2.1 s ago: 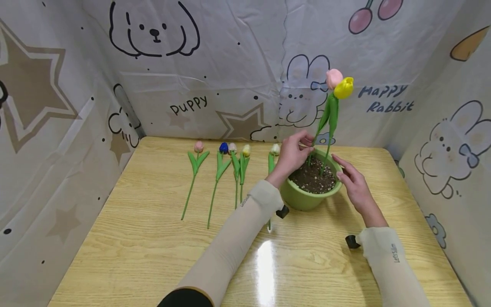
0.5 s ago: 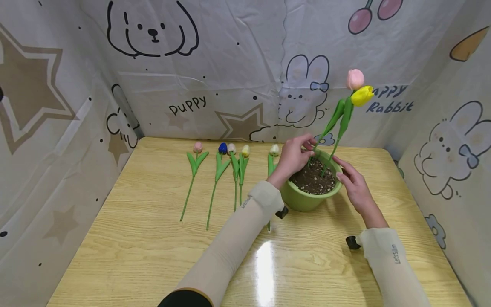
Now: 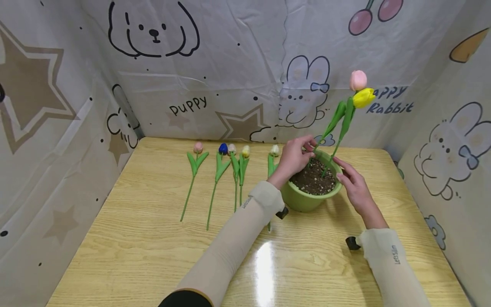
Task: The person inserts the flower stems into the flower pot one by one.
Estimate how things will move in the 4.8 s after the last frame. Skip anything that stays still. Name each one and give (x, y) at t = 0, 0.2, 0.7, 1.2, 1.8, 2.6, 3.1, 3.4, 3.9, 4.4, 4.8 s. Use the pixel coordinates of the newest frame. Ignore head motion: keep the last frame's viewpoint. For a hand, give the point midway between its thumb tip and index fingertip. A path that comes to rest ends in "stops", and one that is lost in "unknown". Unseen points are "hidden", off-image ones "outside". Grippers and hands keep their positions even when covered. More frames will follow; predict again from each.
pink tulip: (335, 120) (331, 120) (325, 120) stops
left hand: (313, 150) (313, 150) (312, 147) (308, 145) (271, 141) (199, 172) (188, 182) (191, 182) (200, 183) stops

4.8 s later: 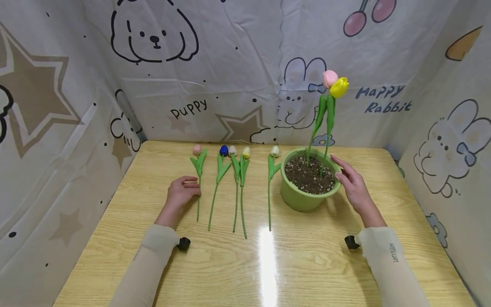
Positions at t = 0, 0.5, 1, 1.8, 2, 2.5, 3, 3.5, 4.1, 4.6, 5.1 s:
pink tulip: (199, 178) (200, 173) (208, 159) (235, 141) (246, 132) (270, 116) (281, 112) (287, 112) (290, 116) (294, 120) (300, 125)
left hand: (201, 184) (202, 183) (211, 175) (240, 159) (252, 154) (276, 138) (286, 134) (291, 132) (292, 136) (293, 140) (298, 146)

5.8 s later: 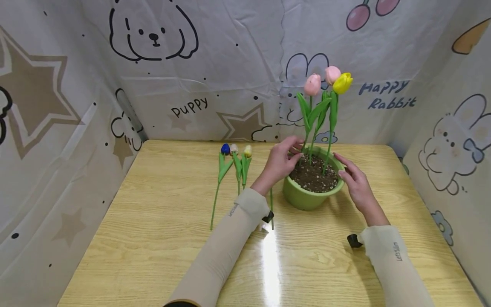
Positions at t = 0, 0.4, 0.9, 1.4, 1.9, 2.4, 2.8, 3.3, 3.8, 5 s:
pink tulip: (308, 126) (306, 124) (301, 123) (296, 124) (301, 127) (304, 128) (305, 130) (300, 128) (292, 128) (290, 127)
left hand: (302, 149) (302, 146) (302, 141) (298, 142) (299, 145) (300, 148) (300, 149) (301, 147) (294, 145) (225, 165)

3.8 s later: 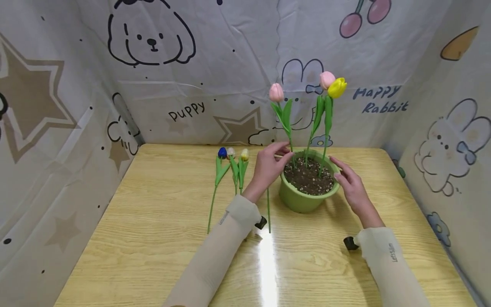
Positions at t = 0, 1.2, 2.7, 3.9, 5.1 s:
blue tulip: (216, 187) (216, 187) (217, 187) (216, 174) (232, 157)
left hand: (290, 148) (222, 169) (215, 192) (217, 187) (236, 176)

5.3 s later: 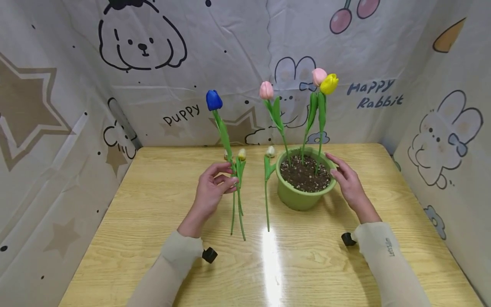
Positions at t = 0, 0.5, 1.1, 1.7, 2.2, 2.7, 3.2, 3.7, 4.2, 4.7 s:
blue tulip: (229, 151) (240, 137) (252, 125) (270, 117) (282, 117) (295, 119) (299, 121) (302, 124) (307, 128) (309, 130)
left hand: (235, 172) (248, 159) (261, 148) (276, 139) (286, 137) (296, 137) (300, 138) (301, 141) (304, 145) (306, 147)

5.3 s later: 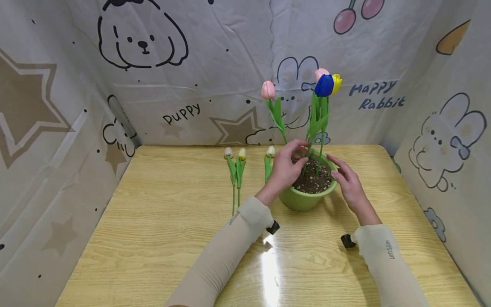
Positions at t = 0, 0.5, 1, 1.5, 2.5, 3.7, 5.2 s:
blue tulip: (315, 133) (316, 136) (317, 138) (315, 135) (307, 134) (295, 132) (295, 132)
left hand: (307, 152) (307, 155) (306, 158) (305, 158) (302, 156) (249, 159) (233, 187)

